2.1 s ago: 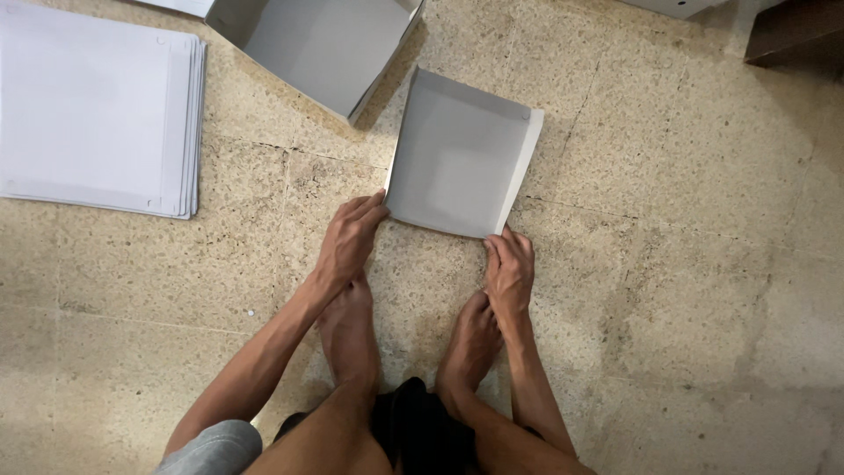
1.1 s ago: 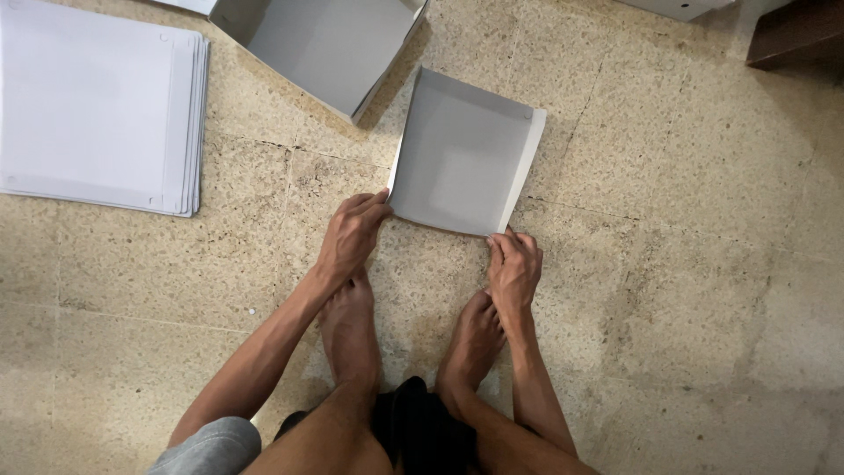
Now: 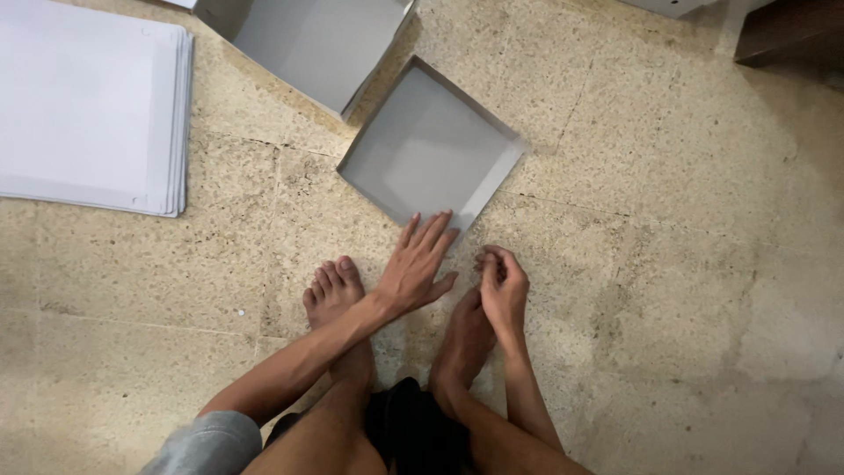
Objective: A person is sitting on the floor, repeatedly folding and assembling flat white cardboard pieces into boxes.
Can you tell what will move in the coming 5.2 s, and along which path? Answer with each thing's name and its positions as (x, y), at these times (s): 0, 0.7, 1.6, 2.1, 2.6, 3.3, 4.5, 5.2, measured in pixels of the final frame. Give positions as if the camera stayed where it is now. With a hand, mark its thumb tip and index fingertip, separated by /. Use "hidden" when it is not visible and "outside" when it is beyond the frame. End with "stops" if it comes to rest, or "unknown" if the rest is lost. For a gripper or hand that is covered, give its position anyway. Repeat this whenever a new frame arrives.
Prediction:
shallow white cardboard box lid with gray inside: (431, 152) (432, 155) (426, 148) (424, 144) (421, 142) (419, 143) stops
left hand: (456, 278)/(459, 231) (443, 245)/(434, 247) (441, 241)/(437, 242) (441, 238)/(436, 234) (439, 237)/(432, 234) (435, 236)/(433, 237) (431, 243)/(430, 232) (424, 242)/(423, 237)
right hand: (491, 256)/(485, 248) (451, 240)/(447, 248) (450, 241)/(446, 244) (447, 237)/(443, 240) (440, 227)/(436, 230) (434, 229)/(432, 233) (442, 238)/(428, 251) (448, 238)/(442, 235)

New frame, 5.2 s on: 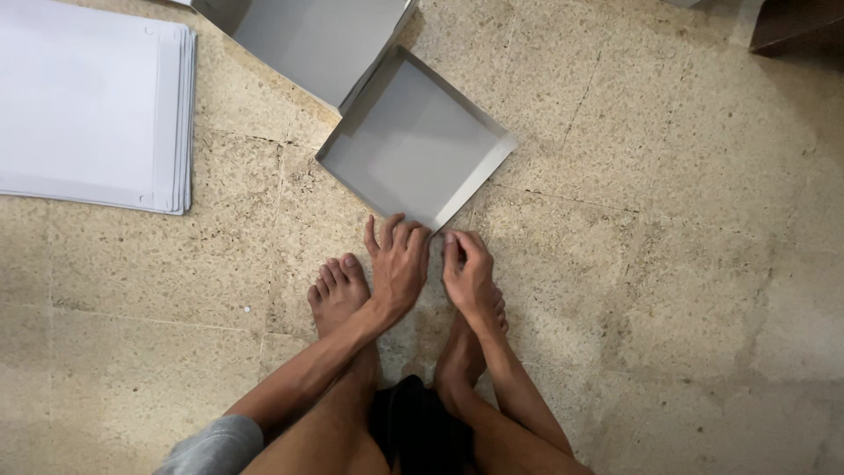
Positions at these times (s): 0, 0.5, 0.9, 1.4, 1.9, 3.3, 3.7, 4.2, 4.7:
shallow white cardboard box lid with gray inside: (415, 142) (419, 145) (477, 182) (492, 187) (494, 188) (460, 191) (461, 194) (437, 217) (433, 213)
left hand: (427, 240)/(426, 236) (421, 237)/(423, 235) (418, 249)/(418, 237) (413, 239)/(420, 219) (411, 239)/(419, 220) (477, 222)/(487, 210) (561, 220)/(562, 204) (514, 192)/(509, 181) (508, 183)/(502, 178)
right hand: (450, 236)/(444, 234) (429, 241)/(425, 225) (428, 248)/(424, 245) (422, 235)/(423, 239) (422, 237)/(422, 241) (459, 277)/(453, 277) (500, 249)/(522, 245) (500, 233)/(506, 216) (514, 186)/(514, 183)

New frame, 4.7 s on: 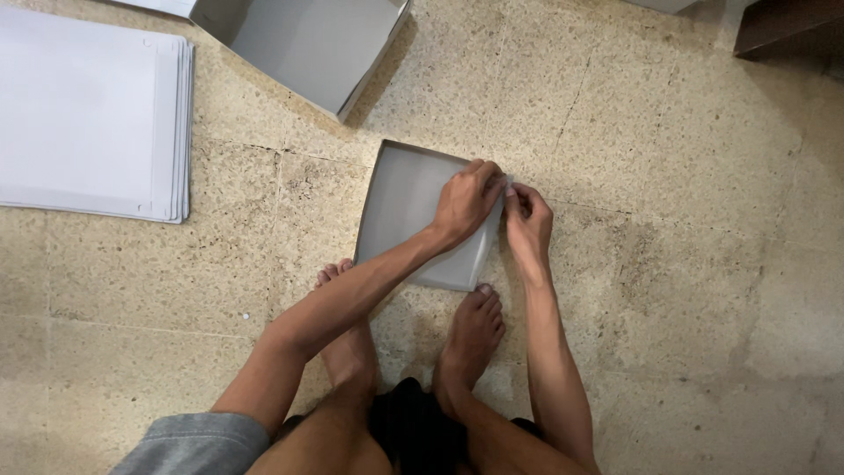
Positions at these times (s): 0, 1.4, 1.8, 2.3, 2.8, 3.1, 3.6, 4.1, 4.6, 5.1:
right hand: (509, 189)/(509, 186) (505, 178)/(497, 179) (499, 176)/(495, 176) (498, 172)/(493, 173) (503, 172)/(504, 172) (505, 171)/(505, 171) (502, 171)/(503, 171) (509, 172)/(507, 176) (506, 174)/(506, 177) (505, 179)/(506, 182)

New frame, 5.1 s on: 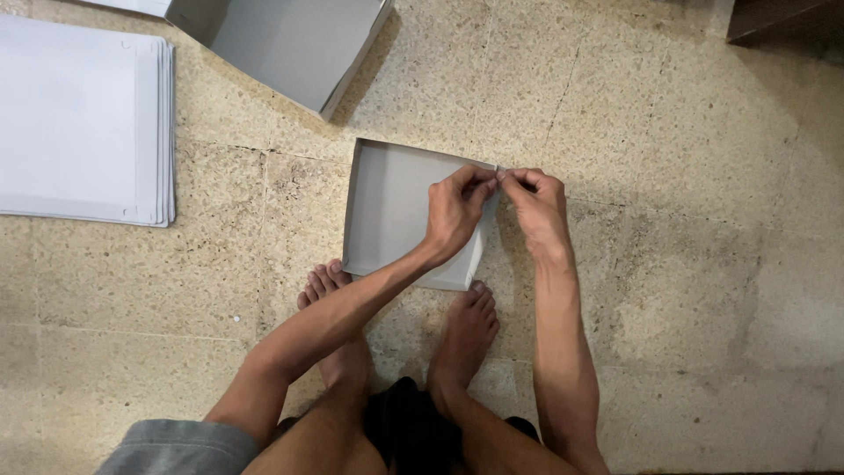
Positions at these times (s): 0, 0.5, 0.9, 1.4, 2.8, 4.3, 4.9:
shallow white cardboard box lid with gray inside: (417, 214) (415, 213) (414, 211) (418, 213) (437, 213) (435, 220) (440, 221)
left hand: (494, 184)/(499, 177) (479, 192)/(494, 172) (474, 193)/(490, 167) (370, 165)/(347, 137) (377, 147)/(396, 140) (378, 155)/(391, 154) (378, 157)/(390, 156)
right hand: (492, 175)/(493, 178) (493, 177)/(491, 170) (487, 170)/(486, 165) (483, 169)/(485, 173) (505, 161)/(496, 136) (501, 173)/(494, 171) (503, 170)/(513, 144)

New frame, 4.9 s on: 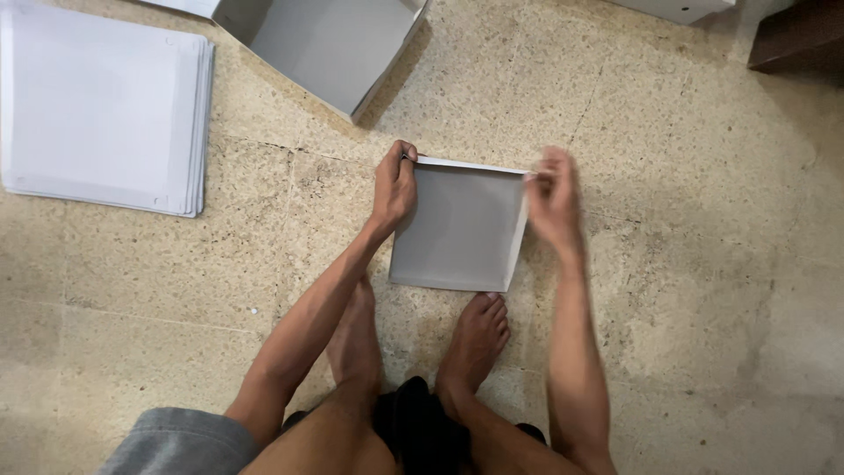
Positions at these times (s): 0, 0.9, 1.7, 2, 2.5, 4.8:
shallow white cardboard box lid with gray inside: (460, 224) (462, 224) (464, 230) (461, 231) (462, 232) (460, 241)
right hand: (527, 177)/(539, 153) (483, 308)/(491, 302) (490, 310)/(490, 308) (487, 313)/(495, 306) (491, 315)/(497, 305) (483, 294)/(489, 296)

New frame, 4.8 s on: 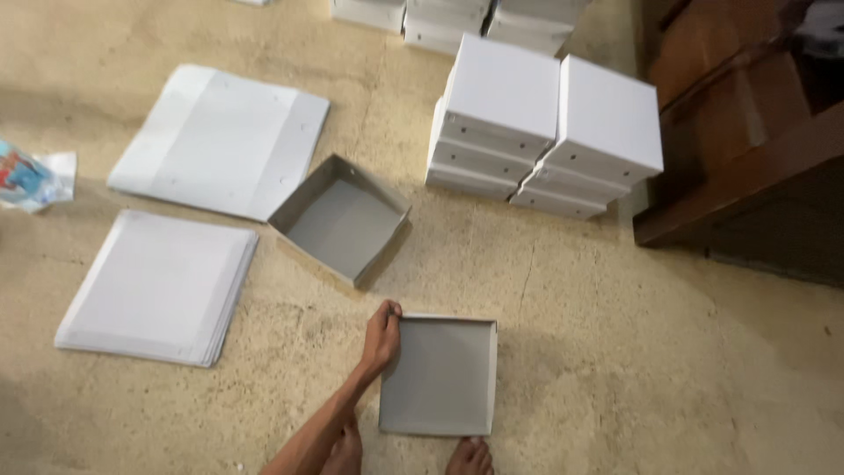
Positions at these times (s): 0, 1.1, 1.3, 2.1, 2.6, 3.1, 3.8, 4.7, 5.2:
shallow white cardboard box lid with gray inside: (439, 375) (435, 351) (437, 344) (440, 336) (438, 336) (443, 332) (504, 352) (471, 335) (420, 314)
deep cardboard box base with gray inside: (339, 222) (339, 222) (339, 222) (339, 222) (339, 222) (339, 222) (339, 222) (411, 326) (419, 345)
left hand: (389, 316)/(399, 315) (396, 291)/(408, 290) (402, 284)/(413, 283) (392, 380)/(375, 388) (380, 372)/(374, 386) (422, 394)/(416, 415) (382, 273)/(361, 241) (389, 373)/(394, 355) (378, 347)/(362, 335)
right hand: (466, 434)/(472, 437) (493, 307)/(479, 301) (494, 302)/(482, 295) (474, 393)/(480, 412) (478, 392)/(481, 412) (496, 354)/(469, 355) (500, 357)/(486, 347) (513, 336)/(507, 334) (458, 298)/(470, 298)

